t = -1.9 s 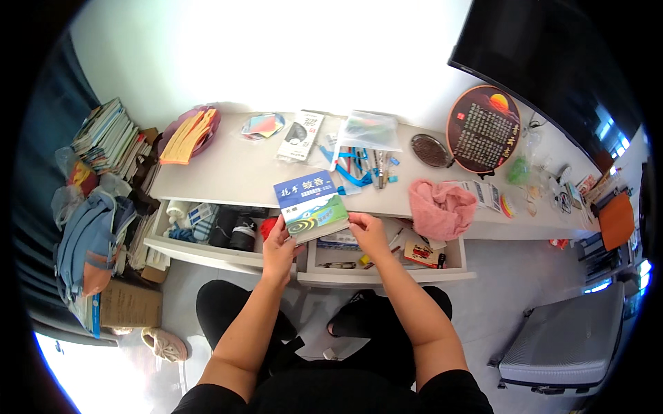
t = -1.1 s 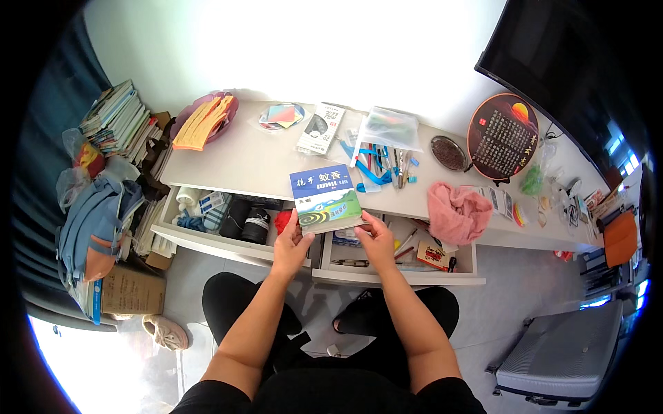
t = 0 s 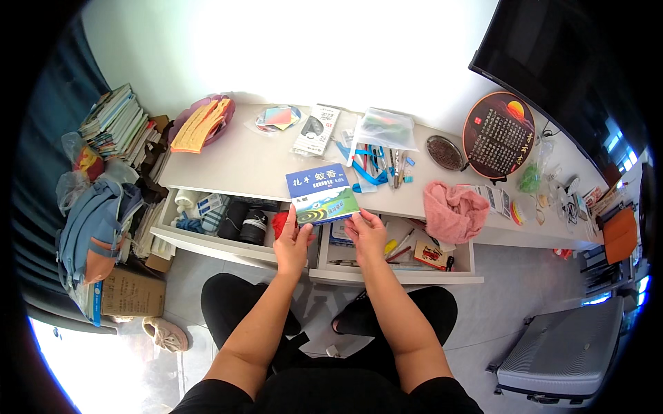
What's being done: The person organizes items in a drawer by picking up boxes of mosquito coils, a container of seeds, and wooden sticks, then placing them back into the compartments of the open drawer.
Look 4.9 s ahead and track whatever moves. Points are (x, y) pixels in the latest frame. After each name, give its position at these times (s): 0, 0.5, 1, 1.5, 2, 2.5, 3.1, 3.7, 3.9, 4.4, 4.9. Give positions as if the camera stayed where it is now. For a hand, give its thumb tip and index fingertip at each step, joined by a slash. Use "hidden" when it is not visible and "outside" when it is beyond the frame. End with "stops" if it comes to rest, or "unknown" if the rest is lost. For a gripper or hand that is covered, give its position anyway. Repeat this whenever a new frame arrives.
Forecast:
blue and green mosquito coil box: (322, 195) (310, 193) (310, 195) (380, 250) (363, 231) (361, 223) (353, 223) (353, 223) (353, 223) hidden hidden
pink towel: (455, 211) (455, 211) (455, 211) (455, 211) (455, 211) (455, 211) (453, 206) (355, 156) (291, 172) (293, 182) (259, 164)
left hand: (311, 227)/(299, 209) (293, 222)/(284, 199) (289, 217)/(284, 207) (349, 257)/(350, 250) (356, 242)/(337, 226) (355, 239)/(343, 226) (361, 272)/(355, 253) (306, 238)/(302, 216) (288, 268)/(285, 243) (280, 266)/(271, 245) (200, 161)/(201, 167)
right hand: (355, 214)/(357, 210) (332, 225)/(342, 200) (328, 227)/(333, 211) (403, 258)/(402, 253) (376, 232)/(376, 230) (371, 244)/(377, 230) (426, 210)/(436, 193) (359, 171)/(351, 152) (302, 182)/(290, 167) (299, 192)/(288, 178) (253, 164)/(248, 149)

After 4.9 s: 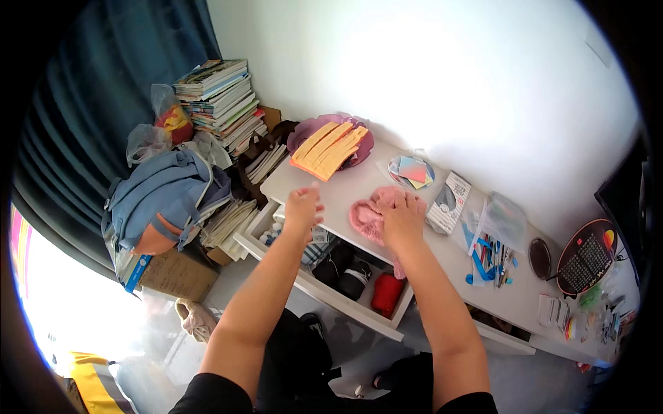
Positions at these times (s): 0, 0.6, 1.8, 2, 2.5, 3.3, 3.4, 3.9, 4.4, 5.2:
bunch of flat wooden strips: (328, 148) (345, 201) (304, 223) (324, 235) (331, 286) (344, 285) (341, 264) (328, 243) stops
left hand: (323, 190)/(317, 194) (309, 235)/(315, 230) (264, 257)/(263, 257) (276, 266)/(277, 261) (307, 293)/(310, 275) (309, 265)/(308, 266) (304, 245)/(304, 247) (296, 228)/(289, 220) (333, 254)/(329, 249) (326, 305)/(318, 293)
right hand: (383, 219)/(382, 200) (406, 188)/(375, 175) (356, 267)/(353, 267) (341, 275)/(337, 260) (348, 287)/(344, 276) (344, 301)/(343, 298) (342, 279)/(340, 276) (346, 257)/(341, 255) (341, 261)/(337, 257) (350, 340)/(356, 336)

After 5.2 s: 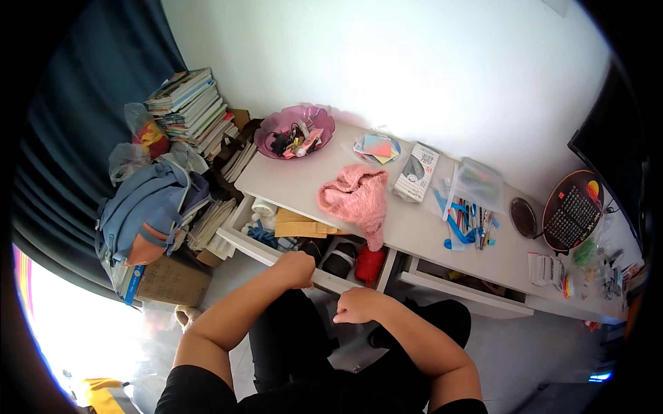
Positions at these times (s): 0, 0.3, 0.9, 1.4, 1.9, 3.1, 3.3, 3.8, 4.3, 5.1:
pink towel: (355, 198) (355, 198) (347, 190) (315, 154) (291, 117) (309, 209) (373, 247) (363, 260) (307, 253) (315, 251)
purple bowl of small items: (295, 132) (295, 132) (293, 132) (252, 131) (225, 138) (257, 138) (284, 145) (301, 154) stops
white drawer with yarn: (304, 248) (315, 236) (303, 236) (303, 236) (303, 236) (303, 236) (303, 236) (303, 236) (306, 244) (305, 249)
left hand: (309, 288)/(301, 276) (314, 266)/(313, 263) (284, 153)/(287, 160) (243, 160)/(249, 157) (212, 172)/(215, 165) (237, 164)/(242, 158) (262, 166)/(268, 163) (272, 192)/(270, 190) (290, 271)/(287, 256) (281, 297)/(275, 266)
right hand: (336, 318)/(343, 314) (339, 295)/(347, 285) (334, 216)/(340, 203) (302, 183)/(303, 175) (293, 127)/(293, 116) (291, 221)/(296, 209) (360, 249)/(367, 241) (354, 273)/(365, 253) (313, 266)/(317, 258) (293, 270)/(293, 265)

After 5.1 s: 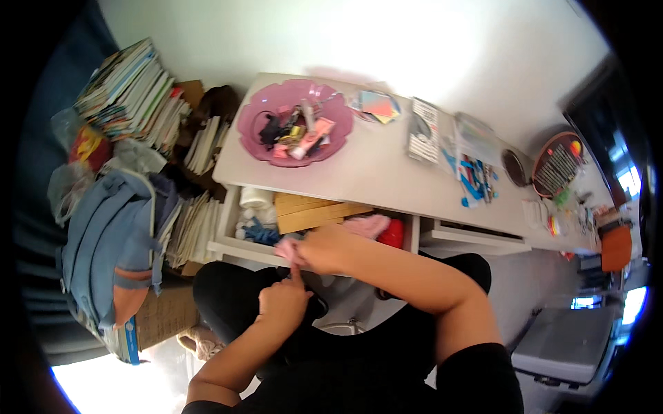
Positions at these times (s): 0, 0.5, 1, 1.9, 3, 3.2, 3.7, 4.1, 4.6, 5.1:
pink towel: (337, 236) (421, 248) (419, 247) (363, 151) (332, 131) (350, 154) (355, 183) (355, 183) (355, 183) (349, 173)
purple bowl of small items: (295, 122) (295, 122) (295, 122) (281, 95) (273, 68) (288, 68) (348, 40) stops
white drawer with yarn: (314, 233) (330, 238) (327, 232) (334, 215) stops
blue CD in plastic sleeve: (375, 107) (375, 107) (375, 107) (375, 107) (375, 107) (375, 107) (366, 114) (362, 124) (365, 137) (328, 84)
pastel sticky note pads: (377, 105) (377, 105) (377, 105) (377, 105) (377, 105) (377, 105) (370, 111) (364, 123) (365, 130) (319, 78)
left hand: (309, 297)/(292, 265) (343, 283)/(335, 272) (347, 264)/(335, 258) (256, 138)/(263, 139) (235, 129)/(239, 132) (244, 129)/(249, 133) (312, 138)/(307, 145) (354, 127)/(327, 113) (352, 139)/(331, 122) (321, 96)/(303, 81)
right hand: (319, 264)/(315, 258) (421, 262)/(418, 254) (437, 256)/(438, 250) (340, 157)/(341, 140) (317, 112)/(318, 108) (334, 163)/(330, 154) (376, 104)/(389, 98) (367, 126)/(382, 116) (369, 132)/(377, 121) (356, 184)/(355, 164)

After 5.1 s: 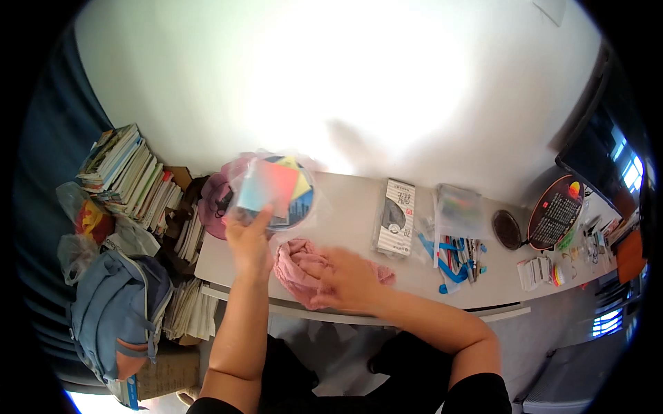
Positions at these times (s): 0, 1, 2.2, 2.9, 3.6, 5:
pink towel: (316, 272) (339, 225) (332, 400) (337, 330) (332, 255) (332, 255)
blue CD in plastic sleeve: (280, 193) (255, 207) (261, 214) (320, 239) (430, 340) (449, 299)
pastel sticky note pads: (269, 187) (239, 205) (242, 208) (301, 227) (440, 309) (498, 296)
left hand: (271, 208)/(257, 191) (243, 223)/(231, 209) (244, 228)/(234, 207) (296, 245)/(290, 223) (418, 327)/(411, 303) (430, 287)/(427, 282)
right hand: (317, 289)/(314, 269) (322, 222)/(316, 212) (332, 386)/(327, 387) (340, 317)/(336, 311) (457, 310)/(453, 298) (510, 293)/(506, 288)

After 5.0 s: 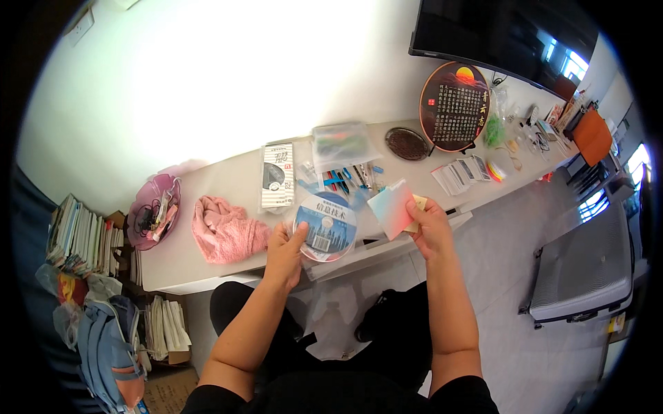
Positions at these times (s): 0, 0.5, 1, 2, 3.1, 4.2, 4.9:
blue CD in plastic sleeve: (324, 227) (339, 245) (323, 238) (316, 235) (297, 227) (315, 239) (312, 238)
pastel sticky note pads: (396, 209) (360, 238) (351, 247) (331, 252) (407, 218) (376, 221) (377, 227)
left hand: (303, 223)/(304, 220) (329, 250)/(329, 236) (319, 255)/(310, 232) (310, 255)/(301, 237) (266, 237)/(269, 228) (295, 246)/(291, 229) (293, 242)/(289, 229)
right hand: (409, 201)/(405, 197) (372, 228)/(371, 222) (368, 238)/(367, 233) (344, 244)/(348, 239) (420, 219)/(419, 216) (394, 216)/(392, 212) (399, 220)/(396, 216)

